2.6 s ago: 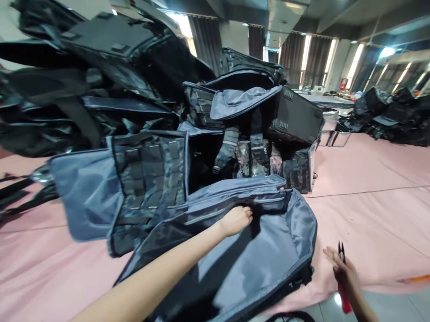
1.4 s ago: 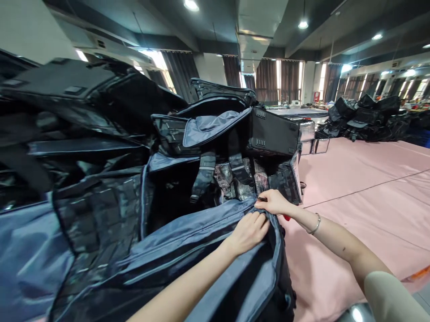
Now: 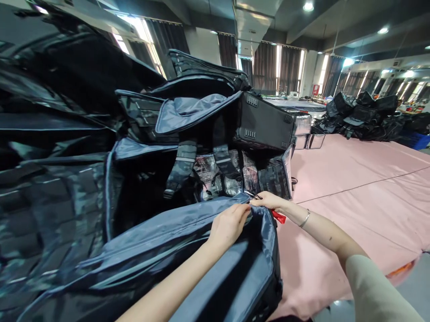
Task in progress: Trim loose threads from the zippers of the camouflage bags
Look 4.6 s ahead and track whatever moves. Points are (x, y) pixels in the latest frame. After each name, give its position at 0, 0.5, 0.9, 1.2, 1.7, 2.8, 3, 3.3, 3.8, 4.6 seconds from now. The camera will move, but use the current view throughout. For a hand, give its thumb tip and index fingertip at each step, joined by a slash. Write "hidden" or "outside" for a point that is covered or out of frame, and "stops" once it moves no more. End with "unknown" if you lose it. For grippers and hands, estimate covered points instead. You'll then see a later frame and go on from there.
camouflage bag with blue-gray lining: (181, 273) (186, 264) (182, 266) (182, 269) (180, 268) (179, 271) (180, 271) (180, 270) (184, 264) (186, 262)
black thread snips with red ribbon: (261, 200) (261, 198) (261, 198) (258, 196) (252, 200) (248, 201) (248, 203) (254, 198) (253, 199) (256, 197)
left hand: (249, 213)/(250, 210) (247, 215)/(246, 218) (227, 219)/(229, 214) (235, 206)/(235, 209) (233, 206)/(234, 212) (233, 207)/(235, 213) (234, 207)/(235, 213) (234, 206)/(236, 208) (243, 209)/(240, 209) (240, 210)/(240, 212)
right hand: (249, 206)/(257, 207) (249, 202)/(258, 205) (248, 200)/(255, 205) (248, 199)/(252, 200) (251, 202)/(247, 198) (248, 202)/(244, 199) (248, 201)/(245, 201) (254, 199)/(250, 196) (258, 196)/(252, 195) (258, 199)/(254, 196)

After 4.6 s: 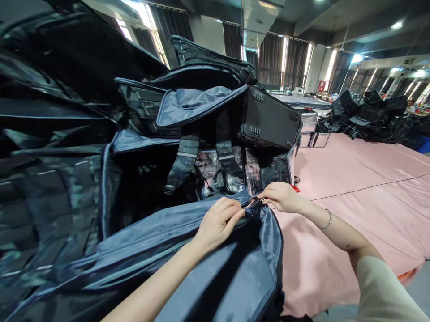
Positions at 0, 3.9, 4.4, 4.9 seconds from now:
camouflage bag with blue-gray lining: (185, 268) hidden hidden outside
black thread snips with red ribbon: (261, 199) hidden hidden outside

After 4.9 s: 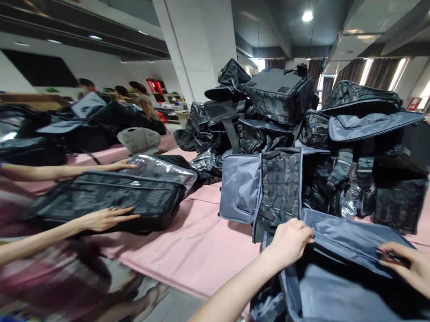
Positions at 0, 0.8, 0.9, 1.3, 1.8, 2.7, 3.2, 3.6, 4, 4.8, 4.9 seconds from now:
camouflage bag with blue-gray lining: (343, 277) (347, 271) (349, 272) (349, 272) (353, 267) (351, 260) (352, 259) (350, 258) (351, 260) (356, 270) (354, 271)
black thread snips with red ribbon: (393, 259) (386, 222) (386, 221) (388, 230) (397, 223) (380, 228) (382, 229) (379, 228) (384, 227) (392, 254) (389, 255)
left hand: (313, 240)/(310, 239) (349, 221)/(349, 221) (352, 217)/(349, 219) (354, 216)/(346, 222) (370, 220)/(364, 225) (369, 222)/(357, 219) (369, 222)/(358, 219) (369, 222)/(358, 220) (372, 223)/(357, 218) (344, 232)/(348, 236) (345, 237)/(349, 242)
right hand: (382, 262)/(380, 251) (375, 224)/(378, 227) (375, 224)/(378, 226) (378, 227)/(380, 230) (393, 226)/(392, 217) (379, 228)/(378, 225) (379, 227)/(379, 226) (377, 229)/(377, 225) (383, 226)/(382, 223) (388, 259)/(389, 249) (383, 260)/(386, 250)

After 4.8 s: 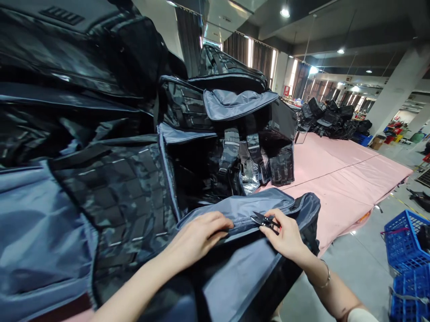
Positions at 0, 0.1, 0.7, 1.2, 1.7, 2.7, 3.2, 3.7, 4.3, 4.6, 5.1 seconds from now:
camouflage bag with blue-gray lining: (239, 261) (237, 264) (231, 267) (231, 270) (232, 268) (231, 258) (230, 258) (231, 254) (232, 260) stops
black thread snips with red ribbon: (267, 222) (265, 224) (255, 240) (253, 241) (260, 234) (256, 223) (255, 222) (257, 220) (255, 224) stops
left hand: (225, 230)/(231, 230) (224, 236)/(232, 237) (226, 247)/(232, 242) (226, 246)/(232, 242) (226, 242)/(231, 243) (231, 208)/(231, 215) stops
right hand: (264, 229)/(265, 219) (261, 232)/(263, 221) (250, 246)/(251, 241) (249, 245)/(248, 241) (254, 238)/(256, 235) (252, 227)/(256, 220) (250, 226)/(252, 220) (252, 222)/(256, 218) (251, 224)/(253, 222) stops

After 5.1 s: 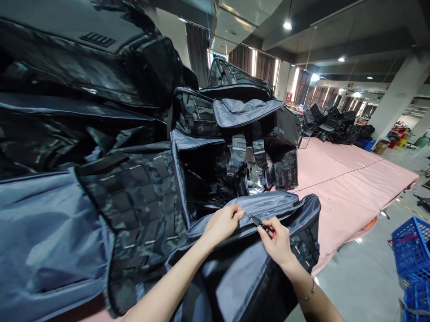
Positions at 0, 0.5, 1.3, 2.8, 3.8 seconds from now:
black thread snips with red ribbon: (264, 226) (263, 227) (265, 228) (293, 221) (281, 230)
left hand: (241, 212)/(240, 220) (242, 212)/(239, 220) (242, 212)/(240, 220) (250, 228)/(247, 225) (242, 243)/(233, 228)
right hand: (261, 229)/(262, 227) (260, 229)/(263, 227) (260, 229)/(262, 228) (296, 218)/(289, 216) (270, 229)/(275, 239)

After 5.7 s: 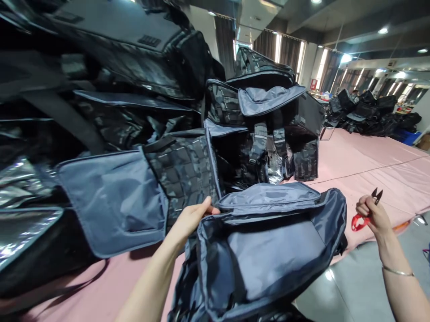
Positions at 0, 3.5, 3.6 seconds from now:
camouflage bag with blue-gray lining: (262, 250) (271, 242) (274, 243)
black thread snips with red ribbon: (374, 200) hidden (337, 182)
left hand: (215, 198)/(219, 214) (214, 207)/(202, 213) (215, 208)/(208, 207)

